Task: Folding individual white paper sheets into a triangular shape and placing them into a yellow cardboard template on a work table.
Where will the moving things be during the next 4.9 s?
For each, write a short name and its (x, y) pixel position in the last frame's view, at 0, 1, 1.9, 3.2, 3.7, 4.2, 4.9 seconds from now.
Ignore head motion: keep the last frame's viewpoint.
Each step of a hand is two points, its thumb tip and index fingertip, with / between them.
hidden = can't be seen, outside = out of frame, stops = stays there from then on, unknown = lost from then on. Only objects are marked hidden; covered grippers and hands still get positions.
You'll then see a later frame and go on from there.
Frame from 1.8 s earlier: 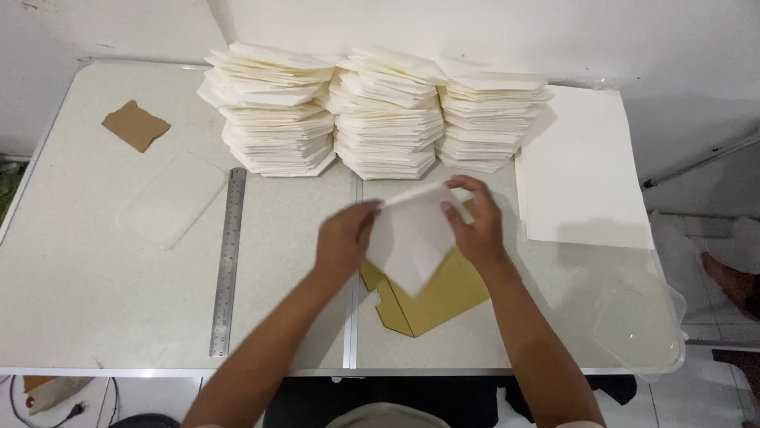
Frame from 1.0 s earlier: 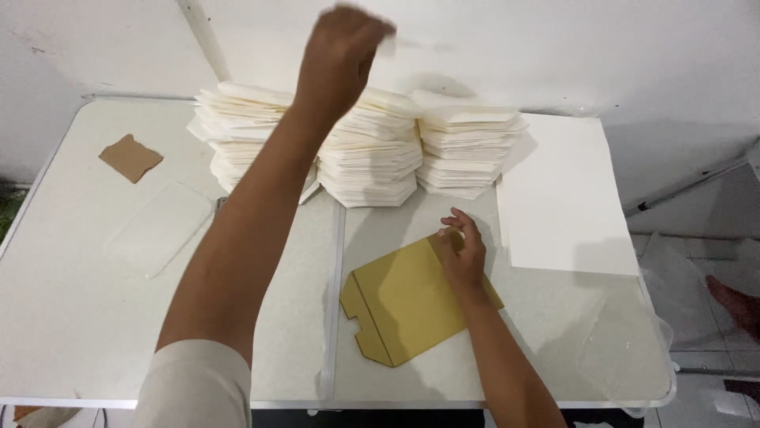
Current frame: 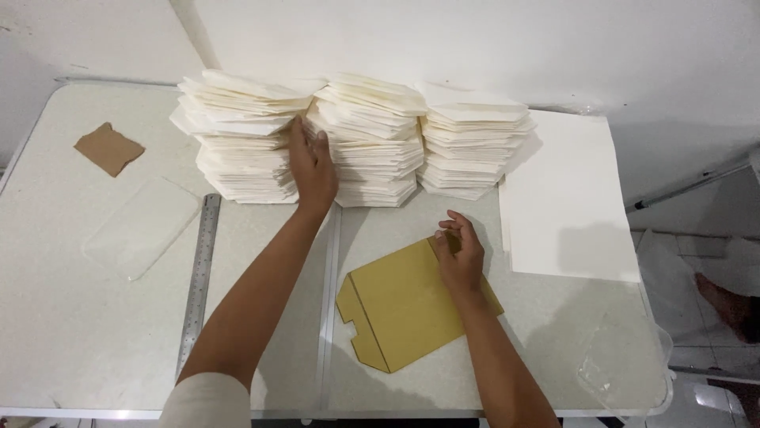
stack of folded white papers: (373, 147) (377, 142) (381, 137) (371, 119) (369, 114) (359, 122) (357, 134)
left hand: (319, 134)/(300, 118) (319, 98)/(323, 103) (331, 71)/(336, 64) (366, 178)/(306, 140) (375, 167)/(301, 128) (376, 167)/(307, 125) (372, 165)/(306, 121)
right hand: (439, 232)/(447, 215) (439, 233)/(445, 219) (346, 193)/(418, 152) (411, 132)/(434, 114) (396, 127)/(430, 111) (350, 68)/(372, 39) (347, 110)/(352, 96)

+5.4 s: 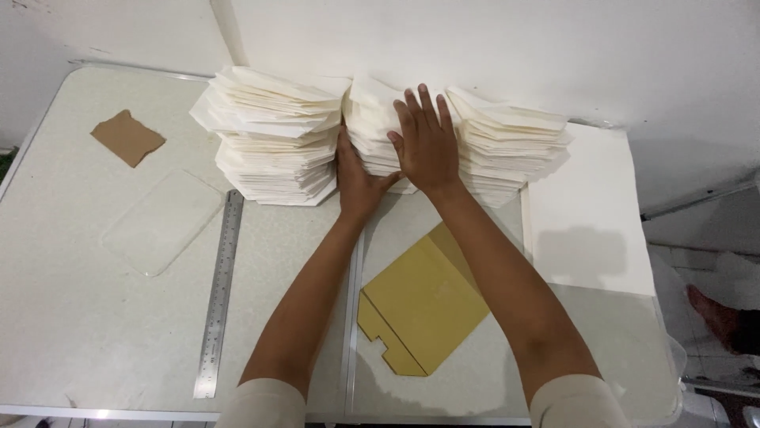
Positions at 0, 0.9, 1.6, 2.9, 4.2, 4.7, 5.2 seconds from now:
stack of folded white papers: (386, 136) (403, 131) stops
yellow cardboard template: (427, 297) (427, 297) (427, 297) (427, 297) (623, 225) (422, 276) (407, 272)
white paper sheet: (587, 209) (591, 214) (592, 213) (375, 294) (412, 304) (403, 307) (403, 307)
left hand: (404, 171)/(341, 122) (391, 200)/(346, 162) (394, 210)/(371, 184) (307, 256)/(299, 223) (478, 363)/(472, 302) (436, 400)/(421, 394) (381, 355)/(357, 275)
right hand: (388, 133)/(399, 105) (528, 260)/(555, 256) (546, 260)/(553, 257) (468, 270)/(474, 247) (736, 213)/(732, 206) (441, 207)/(435, 189) (459, 290)/(455, 260)

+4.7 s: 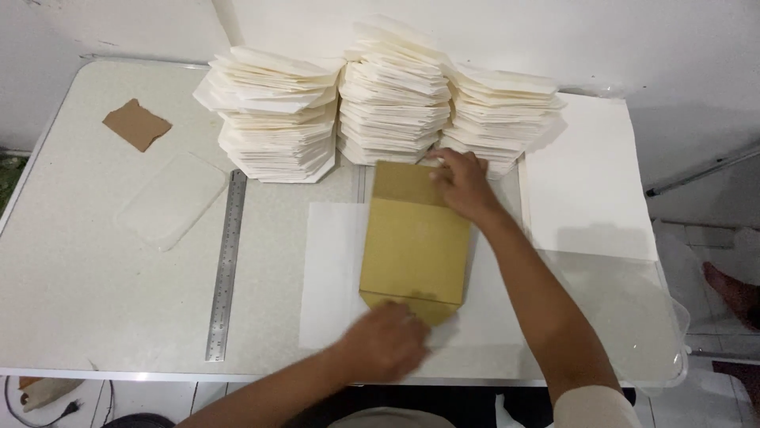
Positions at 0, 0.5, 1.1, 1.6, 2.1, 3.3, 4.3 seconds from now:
yellow cardboard template: (417, 241) (402, 240) (406, 238) (407, 239) (407, 235) (423, 215) (423, 215)
left hand: (428, 351)/(415, 348) (380, 318)/(355, 244) (378, 314)/(360, 244) (379, 308)/(359, 245) (380, 300)/(368, 247) (376, 307)/(367, 248) (358, 250)/(349, 204)
right hand: (436, 176)/(430, 159) (456, 258)/(452, 230) (434, 307)/(443, 258) (460, 280)/(454, 254) (474, 199)/(465, 196) (467, 278)/(456, 252) (457, 287)/(446, 264)

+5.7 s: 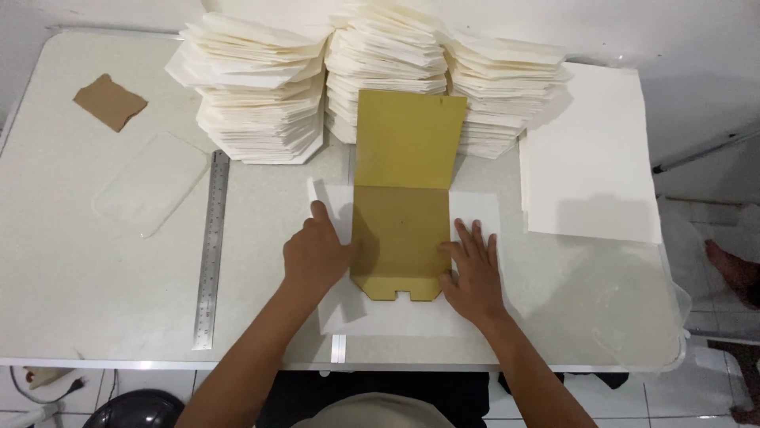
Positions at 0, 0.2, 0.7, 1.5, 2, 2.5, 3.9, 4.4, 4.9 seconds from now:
white paper sheet: (406, 264) (402, 264) (420, 266) stops
left hand: (356, 239)/(322, 219) (312, 238)/(304, 220) (391, 250)/(389, 213) (413, 254)/(415, 232) (420, 255)/(419, 221) (404, 265)/(411, 239) (411, 269)/(400, 233) (411, 272)/(403, 237) (430, 335)/(421, 284)
right hand: (448, 273)/(440, 249) (448, 273)/(440, 249) (459, 271)/(438, 248) (457, 274)/(439, 251) (455, 278)/(438, 250) (457, 270)/(438, 249) (452, 270)/(435, 252) (362, 246)/(350, 209) (358, 237)/(356, 193)

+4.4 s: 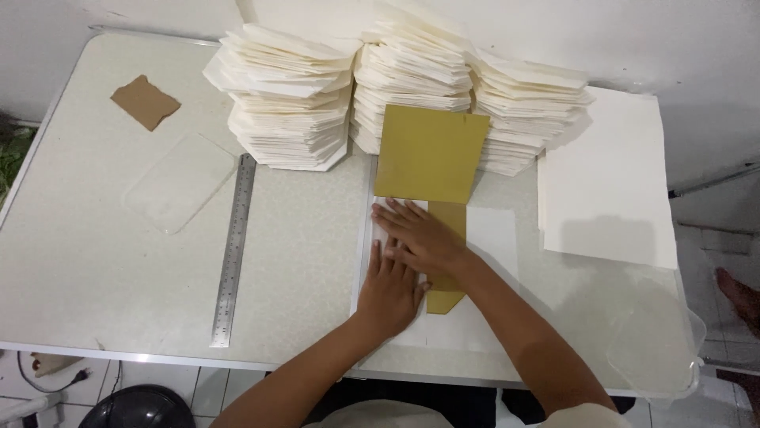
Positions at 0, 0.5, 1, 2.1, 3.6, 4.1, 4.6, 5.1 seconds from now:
left hand: (429, 282)/(421, 248) (445, 346)/(439, 295) (381, 296)/(383, 254) (408, 249)/(399, 215) (406, 251)/(396, 217) (405, 251)/(397, 216) (405, 252)/(397, 217) (413, 257)/(400, 221)
right hand: (381, 254)/(371, 218) (377, 245)/(377, 202) (380, 245)/(376, 208) (476, 238)/(527, 215) (516, 218)/(520, 228) (472, 284)/(471, 276) stops

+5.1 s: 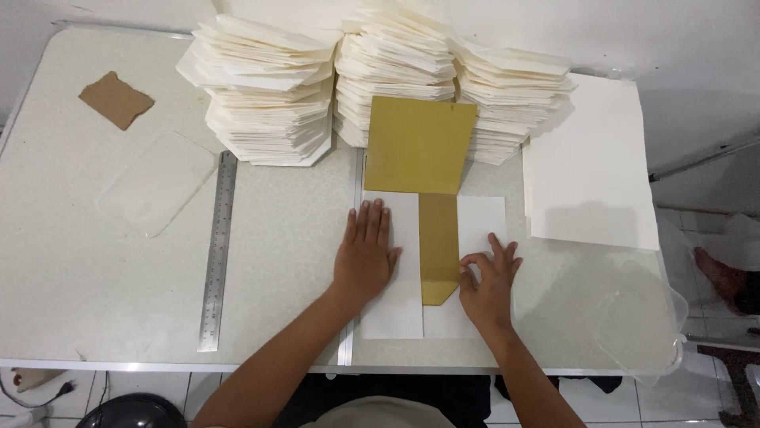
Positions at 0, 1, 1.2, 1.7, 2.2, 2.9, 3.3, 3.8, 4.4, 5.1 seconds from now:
white paper sheet: (435, 266) (431, 270) (427, 270) (427, 268) (409, 270) stops
left hand: (401, 251)/(388, 215) (423, 286)/(416, 247) (423, 287)/(415, 247) (422, 285)/(415, 247) (412, 286)/(413, 245) (415, 276)/(409, 240) stops
right hand: (465, 270)/(463, 268) (469, 263)/(515, 228) (466, 254)/(506, 226) (466, 228)/(481, 187) (412, 227)/(409, 186) (416, 235)/(408, 200) (411, 341)/(412, 287) (433, 334)/(433, 334) (436, 333)/(427, 319) (436, 248)/(429, 216)

